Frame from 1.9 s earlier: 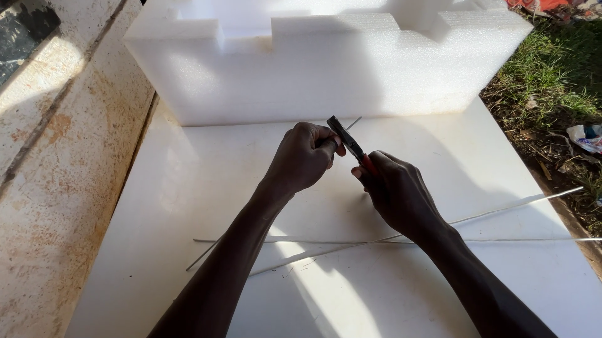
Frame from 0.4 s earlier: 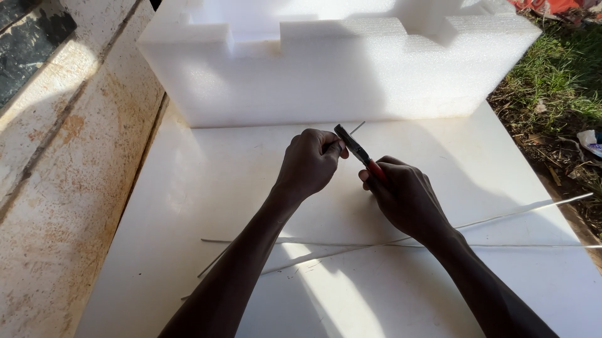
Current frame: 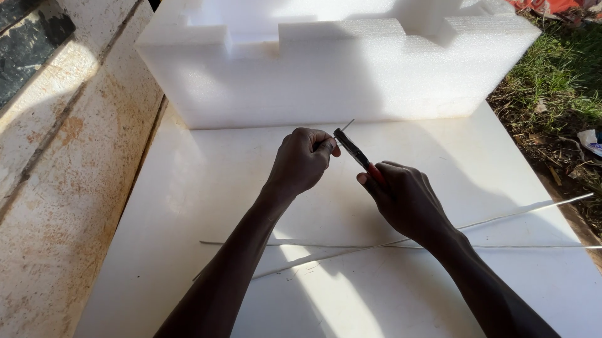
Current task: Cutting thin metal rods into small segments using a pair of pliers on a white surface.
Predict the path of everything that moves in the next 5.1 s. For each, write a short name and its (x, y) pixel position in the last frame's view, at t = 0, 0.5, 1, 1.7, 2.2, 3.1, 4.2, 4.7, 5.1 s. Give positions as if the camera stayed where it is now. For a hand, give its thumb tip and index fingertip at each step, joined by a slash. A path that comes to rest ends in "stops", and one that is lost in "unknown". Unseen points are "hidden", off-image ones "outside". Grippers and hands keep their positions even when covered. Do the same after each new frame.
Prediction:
red-handled pliers: (362, 160) (356, 160) (357, 173) (359, 170) (371, 167) (372, 158) (362, 163) (367, 159) (368, 160)
thin metal rod: (334, 139) (328, 144) (313, 136) (308, 144) (322, 144) (332, 143) (342, 147) (346, 149) (348, 149)
left hand: (326, 144)/(338, 157) (321, 151)/(330, 163) (311, 141)/(322, 150) (308, 151)/(320, 158) (316, 148)/(327, 152) (324, 146)/(337, 156) (339, 153)/(349, 160) (343, 151)/(355, 159) (345, 153)/(357, 159)
right hand: (364, 174)/(379, 194) (362, 178)/(376, 184) (355, 172)/(362, 198) (368, 166)/(360, 189) (373, 164)/(365, 188) (369, 173)/(378, 198) (361, 181)/(371, 197) (371, 176)/(383, 185) (372, 176)/(373, 174)

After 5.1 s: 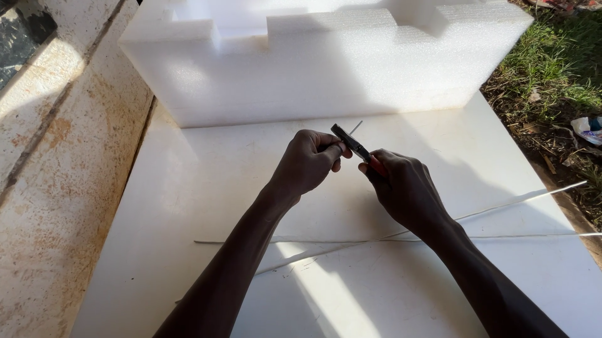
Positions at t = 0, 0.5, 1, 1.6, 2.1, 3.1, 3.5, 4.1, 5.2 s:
red-handled pliers: (362, 153) (360, 152) (367, 151) (368, 152) (360, 153) (354, 158) (353, 171) (335, 168) (353, 158)
thin metal rod: (341, 143) (342, 143) (348, 139) (348, 140) (335, 142) (317, 141) (305, 133) (298, 131) (317, 132)
left hand: (338, 147)/(350, 153) (338, 147)/(349, 154) (345, 145)/(357, 151) (344, 146)/(355, 154) (332, 147)/(342, 154) (316, 150)/(325, 162) (301, 139)/(312, 150) (293, 137)/(304, 146) (310, 139)/(326, 146)
right hand: (366, 169)/(367, 167) (366, 172)/(362, 163) (363, 164)/(377, 172) (365, 169)/(374, 177) (367, 171)/(378, 188) (361, 177)/(374, 177) (349, 172)/(356, 196) (345, 167)/(328, 185) (356, 181)/(354, 187)

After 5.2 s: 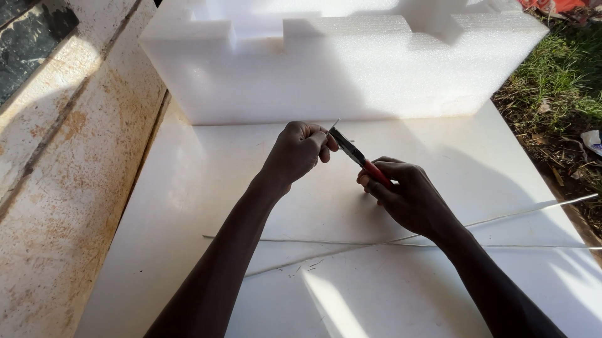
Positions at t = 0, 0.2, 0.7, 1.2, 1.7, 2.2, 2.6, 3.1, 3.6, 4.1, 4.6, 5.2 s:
red-handled pliers: (362, 161) (362, 161) (365, 157) (365, 153) (373, 154) (374, 152) (371, 153) (370, 154) (362, 160) (354, 180) (375, 165) (375, 164)
thin metal rod: (327, 133) (329, 138) (339, 137) (344, 142) (353, 143) (356, 143) (350, 144) (339, 134) (331, 144) (310, 127) (330, 145) (313, 128)
left hand: (320, 140)/(336, 148) (322, 143)/(337, 152) (337, 142)/(348, 150) (343, 144)/(352, 155) (351, 146)/(361, 156) (352, 147)/(361, 158) (347, 148)/(358, 157) (332, 140)/(344, 151) (322, 151)/(332, 161) (303, 131)/(312, 142) (326, 155)/(340, 167) (308, 138)/(318, 151)
right hand: (364, 184)/(362, 190) (366, 182)/(372, 192) (364, 173)/(372, 188) (364, 177)/(371, 184) (370, 169)/(381, 177) (376, 165)/(385, 176) (372, 172)/(386, 160) (372, 173)/(380, 184) (368, 179)/(383, 188) (356, 177)/(356, 204) (380, 163)/(371, 183) (379, 163)/(369, 184)

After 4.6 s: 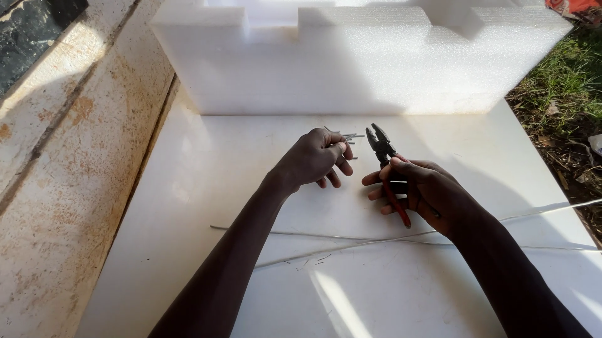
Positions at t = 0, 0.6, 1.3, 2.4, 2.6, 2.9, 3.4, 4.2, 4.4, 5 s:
red-handled pliers: (388, 161) (388, 160) (381, 148) (390, 152) (394, 152) (392, 150) (384, 155) (375, 157) (395, 156) (394, 158)
thin metal rod: (342, 139) (326, 121) (355, 132) (371, 141) (376, 142) (374, 140) (362, 139) (322, 131) (348, 140) (327, 125)
left hand: (338, 149)/(352, 161) (321, 131)/(330, 144) (349, 137)/(364, 148) (369, 146)/(380, 163) (372, 149)/(382, 166) (370, 148)/(381, 167) (359, 143)/(365, 165) (318, 138)/(330, 152) (345, 146)/(356, 163) (324, 130)/(337, 143)
right hand: (393, 159)/(383, 179) (392, 159)/(381, 180) (382, 166)/(387, 180) (388, 166)/(400, 172) (392, 166)/(404, 175) (391, 163)/(402, 176) (382, 169)/(391, 178) (386, 152)/(375, 177) (405, 152)/(393, 172) (402, 153)/(391, 174)

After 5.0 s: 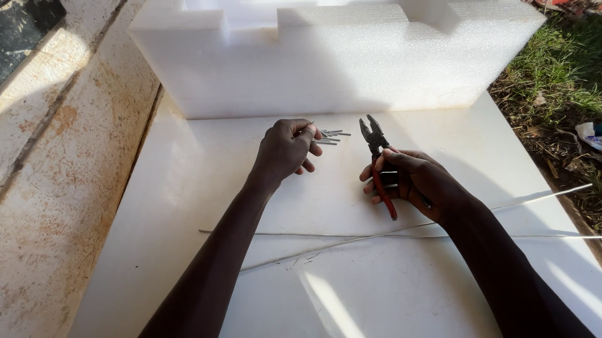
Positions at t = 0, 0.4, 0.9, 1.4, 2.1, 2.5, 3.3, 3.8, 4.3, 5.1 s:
red-handled pliers: (379, 154) (379, 141) (368, 148) (365, 148) (368, 148) (372, 151) (373, 148) (376, 149) (373, 147) (367, 144)
thin metal rod: (311, 125) (319, 125) (334, 130) (345, 136) (348, 136) (352, 143) (356, 139) (358, 140) (354, 137) (335, 132)
left hand: (309, 129)/(322, 141) (313, 136)/(331, 142) (329, 137)/(347, 146) (343, 141)/(359, 155) (347, 141)/(360, 153) (351, 147)/(364, 159) (355, 143)/(367, 158) (358, 144)/(371, 157) (354, 140)/(366, 156) (329, 138)/(344, 153)
right hand: (387, 149)/(377, 171) (375, 157)/(373, 171) (375, 168)/(377, 176) (374, 166)/(384, 178) (375, 167)/(384, 173) (378, 167)/(384, 167) (378, 165)/(379, 165) stops

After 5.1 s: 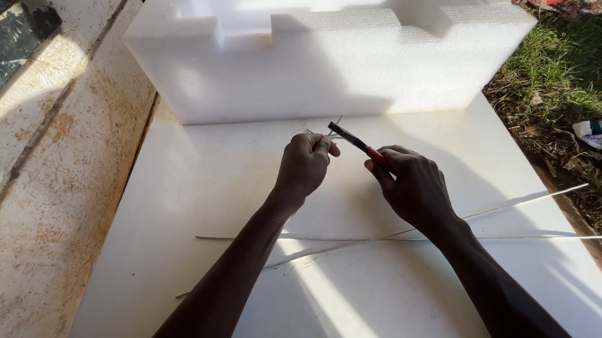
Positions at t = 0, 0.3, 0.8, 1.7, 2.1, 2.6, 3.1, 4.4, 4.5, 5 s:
red-handled pliers: (362, 146) (359, 152) (350, 160) (349, 150) (356, 149) (358, 147) (357, 148) (369, 145) (366, 144) (363, 141)
thin metal rod: (329, 134) (325, 135) (318, 140) (302, 142) (303, 133) (335, 136) (335, 137) (350, 139) (347, 138) (344, 134)
left hand: (324, 141)/(339, 155) (321, 139)/(336, 152) (313, 148)/(317, 166) (296, 147)/(303, 148) (294, 143)/(302, 153) (332, 143)/(347, 147) (334, 141)/(349, 151) (353, 142)/(368, 156) (350, 140)/(365, 155) (346, 137)/(359, 153)
right hand: (372, 164)/(375, 174) (367, 165)/(376, 184) (358, 174)/(370, 196) (355, 171)/(366, 167) (363, 169)/(372, 172) (362, 165)/(366, 174) (364, 167)/(371, 176) (375, 162)/(381, 168) (370, 157)/(377, 168) (363, 156)/(372, 165)

